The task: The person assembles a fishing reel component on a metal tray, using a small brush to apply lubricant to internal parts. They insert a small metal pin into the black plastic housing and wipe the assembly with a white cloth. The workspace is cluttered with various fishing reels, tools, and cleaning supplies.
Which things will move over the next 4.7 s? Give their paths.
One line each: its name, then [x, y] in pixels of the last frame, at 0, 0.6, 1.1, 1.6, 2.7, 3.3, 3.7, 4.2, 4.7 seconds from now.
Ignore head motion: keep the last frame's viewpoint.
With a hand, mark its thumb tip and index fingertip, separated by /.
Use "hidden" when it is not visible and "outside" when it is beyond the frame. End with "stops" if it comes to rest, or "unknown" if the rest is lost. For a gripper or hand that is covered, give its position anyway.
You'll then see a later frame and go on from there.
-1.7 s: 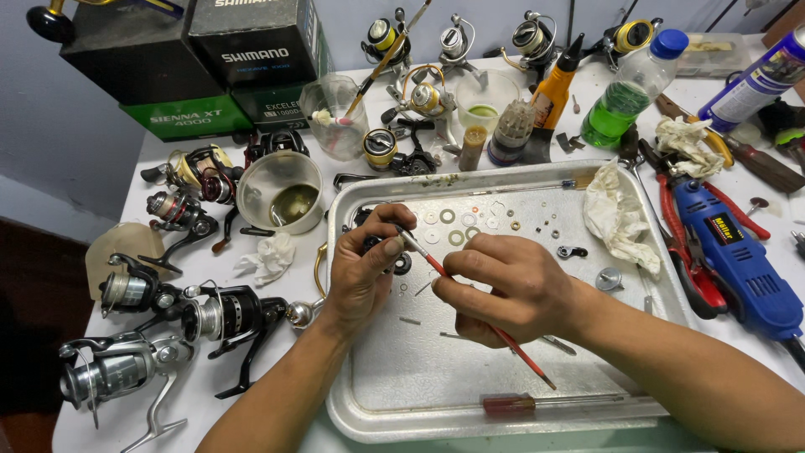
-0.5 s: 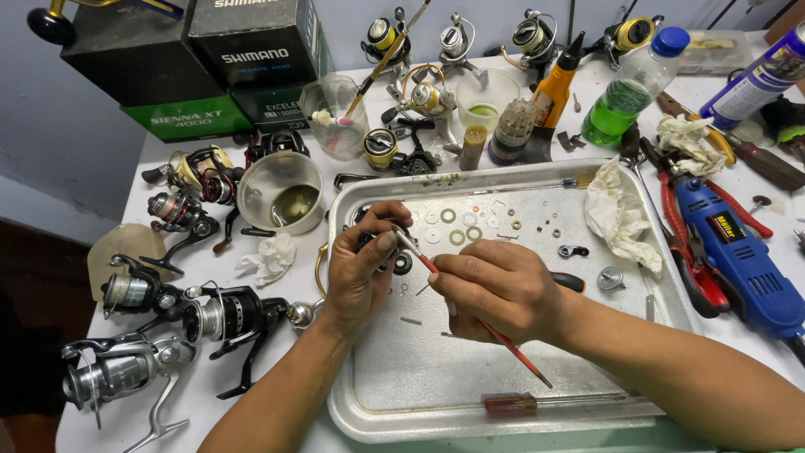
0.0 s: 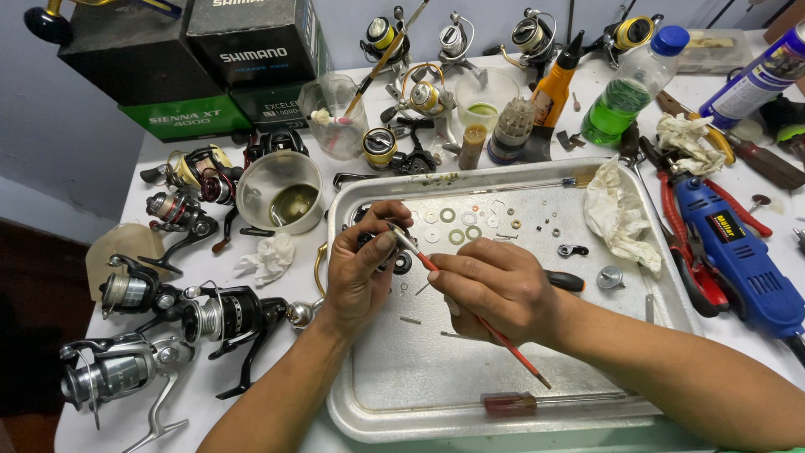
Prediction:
black plastic reel housing: [375, 244] [374, 244] [385, 249] [397, 250] [403, 249] [400, 251] [394, 256] [392, 257] [400, 259]
small red-handled brush: [470, 306] [478, 311] [567, 225] [614, 330] [575, 192] stops
left hand: [388, 236]/[394, 232] [385, 236]/[394, 232] [396, 246]/[402, 238] [409, 252]/[412, 244] [412, 253]/[416, 248] [421, 255]/[428, 249] [411, 244]/[421, 240] [420, 253]/[425, 245] [434, 265]/[438, 251]
right hand: [448, 293]/[424, 279] [465, 308]/[436, 286] [547, 206]/[533, 178] [617, 341]/[590, 314] [566, 182]/[574, 161] [472, 250]/[477, 248] [427, 247]/[427, 248] [427, 253]/[424, 251] [435, 256]/[435, 255]

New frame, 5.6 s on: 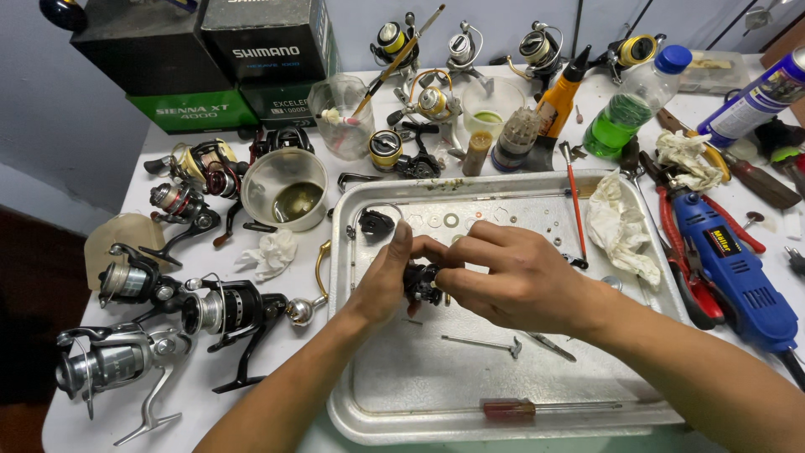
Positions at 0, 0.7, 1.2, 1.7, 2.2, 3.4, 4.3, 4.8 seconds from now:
black plastic reel housing: [420, 283] [422, 290] [424, 261] [419, 244] [426, 246] [414, 242] stops
left hand: [404, 222]/[458, 262] [422, 229]/[456, 279] [412, 224]/[445, 244] [433, 255]/[432, 223] [458, 269]/[443, 221] [444, 244]/[426, 212] stops
right hand: [447, 268]/[441, 283] [440, 288]/[442, 291] [455, 274]/[459, 268] [452, 254]/[451, 244] [453, 250]/[453, 241] [438, 241]/[438, 237] [445, 235]/[444, 239] [448, 238]/[446, 242]

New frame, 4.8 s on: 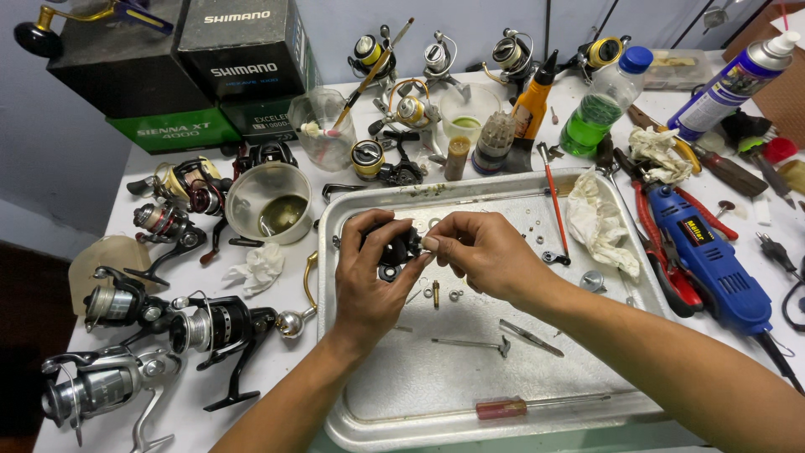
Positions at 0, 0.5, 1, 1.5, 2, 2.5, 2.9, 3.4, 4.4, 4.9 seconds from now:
black plastic reel housing: [398, 250] [401, 249] [400, 252] [404, 251] [409, 253] [401, 260] [399, 262] [399, 264] [420, 266] [410, 267]
metal tweezers: [532, 337] [532, 337] [532, 337] [532, 337] [532, 337] [532, 337] [532, 337] [532, 337] [519, 319] [620, 185]
left hand: [426, 253]/[406, 221] [429, 256]/[408, 219] [430, 264]/[409, 224] [426, 268]/[415, 228] [404, 256]/[422, 229] [388, 252]/[409, 235] [384, 248]/[412, 234] [384, 246]/[416, 239] [402, 269]/[413, 247] [395, 243]/[423, 242]
right hand: [429, 242]/[427, 247] [427, 244]/[427, 249] [422, 246]/[428, 242] [421, 252]/[429, 245] [432, 234]/[433, 247] [588, 203]/[608, 174] [585, 227]/[600, 218] [596, 233]/[607, 237] [531, 333]/[528, 323] [620, 203]/[623, 192]

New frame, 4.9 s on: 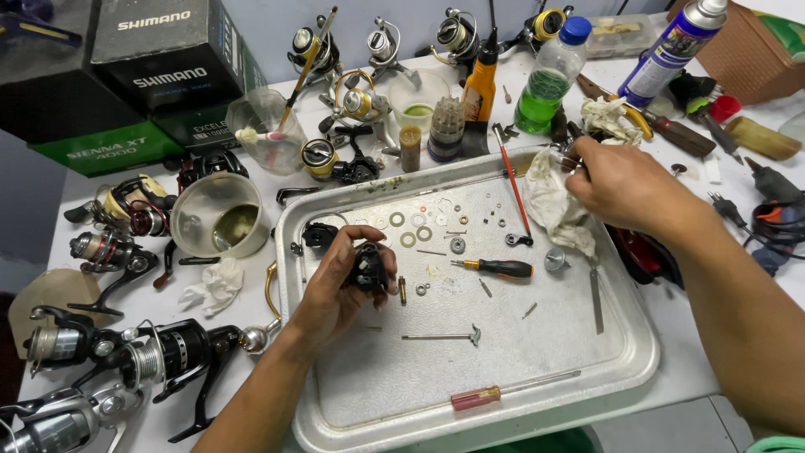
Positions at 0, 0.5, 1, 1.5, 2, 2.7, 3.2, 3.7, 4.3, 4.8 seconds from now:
black plastic reel housing: [367, 268] [366, 279] [377, 296] [375, 295] [382, 295] [377, 295] [369, 291] [364, 290] [373, 283] [383, 282]
crumpled white wiping cloth: [557, 204] [561, 185] [353, 262] [356, 264] [357, 273] [353, 271] [352, 264] [559, 123] [525, 178] [525, 178]
metal tweezers: [572, 160] [583, 163] [381, 248] hidden hidden hidden hidden [587, 143] [501, 201] [398, 271]
left hand: [348, 246]/[380, 241] [345, 234]/[384, 244] [378, 266]/[391, 266] [374, 259]/[389, 265] [381, 274]/[392, 271] [378, 275]/[389, 282] [358, 270]/[380, 253] [332, 232]/[397, 245] [333, 237]/[396, 253] [361, 253]/[400, 256]
right hand: [574, 178]/[577, 166] [566, 169]/[576, 163] [396, 246]/[397, 241] [405, 255]/[407, 254] [405, 259]/[419, 267] [404, 265]/[412, 257] [401, 284]/[388, 233] [569, 157]/[587, 151] [515, 202]/[516, 192] [410, 276]/[399, 257]

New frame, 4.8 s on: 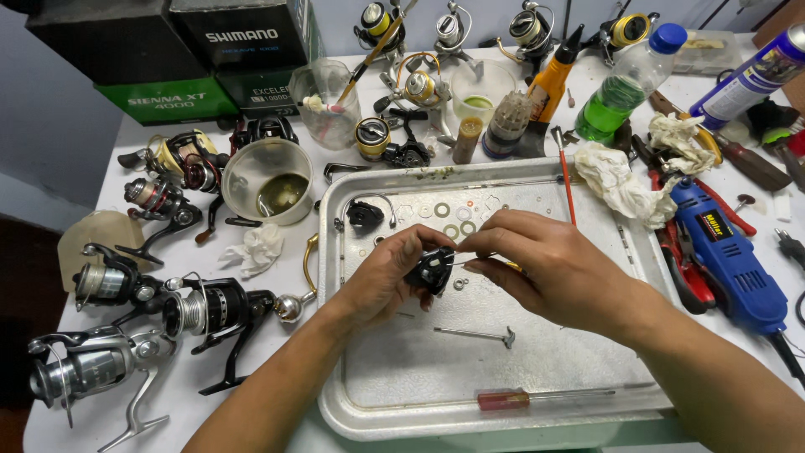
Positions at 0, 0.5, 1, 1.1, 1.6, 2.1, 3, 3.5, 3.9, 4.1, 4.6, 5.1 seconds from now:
black plastic reel housing: [431, 271] [436, 274] [435, 275] [435, 276] [436, 276] [437, 281] [436, 282] [437, 280] [437, 282] [438, 281] [412, 242] [400, 235]
metal tweezers: [468, 260] [458, 265] [456, 266] [456, 266] [460, 262] [455, 273] [453, 272] [453, 273] [453, 274] [457, 272] [500, 281] [508, 309]
left hand: [417, 237]/[450, 247] [422, 243]/[453, 252] [424, 244]/[454, 253] [423, 245]/[453, 253] [422, 243]/[454, 255] [420, 248]/[458, 254] [424, 246]/[459, 257] [424, 246]/[457, 255] [425, 246]/[458, 257] [425, 246]/[458, 257] [401, 230]/[423, 217] [387, 219]/[418, 211]
right hand: [470, 268]/[461, 247] [463, 272]/[457, 253] [460, 271]/[456, 256] [463, 270]/[458, 254] [468, 268]/[463, 252] [464, 277]/[457, 260] [460, 278]/[453, 260] [460, 279]/[456, 262] [457, 280]/[454, 265] [462, 279]/[457, 259] [512, 292]/[510, 286] [495, 254]/[502, 248]

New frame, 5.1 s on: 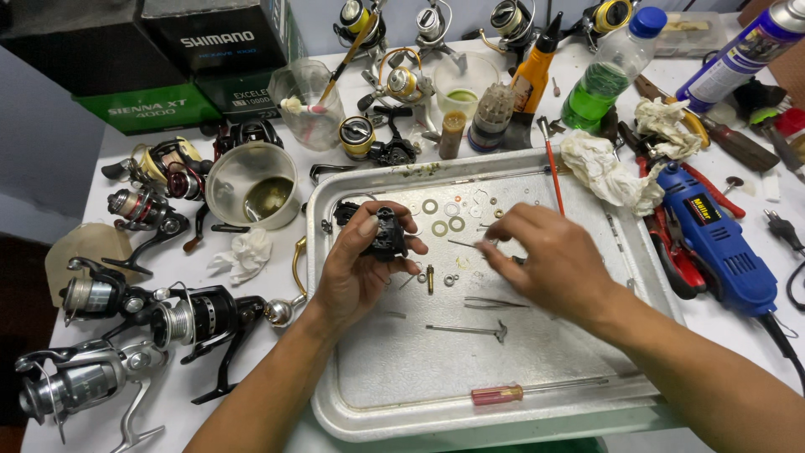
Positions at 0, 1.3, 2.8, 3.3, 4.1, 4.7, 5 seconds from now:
black plastic reel housing: [385, 235] [418, 249] [424, 261] [428, 269] [433, 294] [429, 294] [435, 288]
small metal pin: [485, 226] hidden hidden hidden [475, 238] [472, 258] [473, 259]
left hand: [371, 220]/[403, 210] [409, 244]/[422, 222] [421, 255]/[434, 233] [425, 261]/[445, 237] [427, 294]/[461, 265] [421, 299]/[460, 257] [422, 287]/[461, 261]
right hand: [483, 249]/[490, 242] [499, 233]/[498, 225] [496, 223]/[498, 214] [495, 228]/[496, 224] [485, 246]/[480, 234] [482, 253]/[477, 253] [486, 251]/[483, 250]

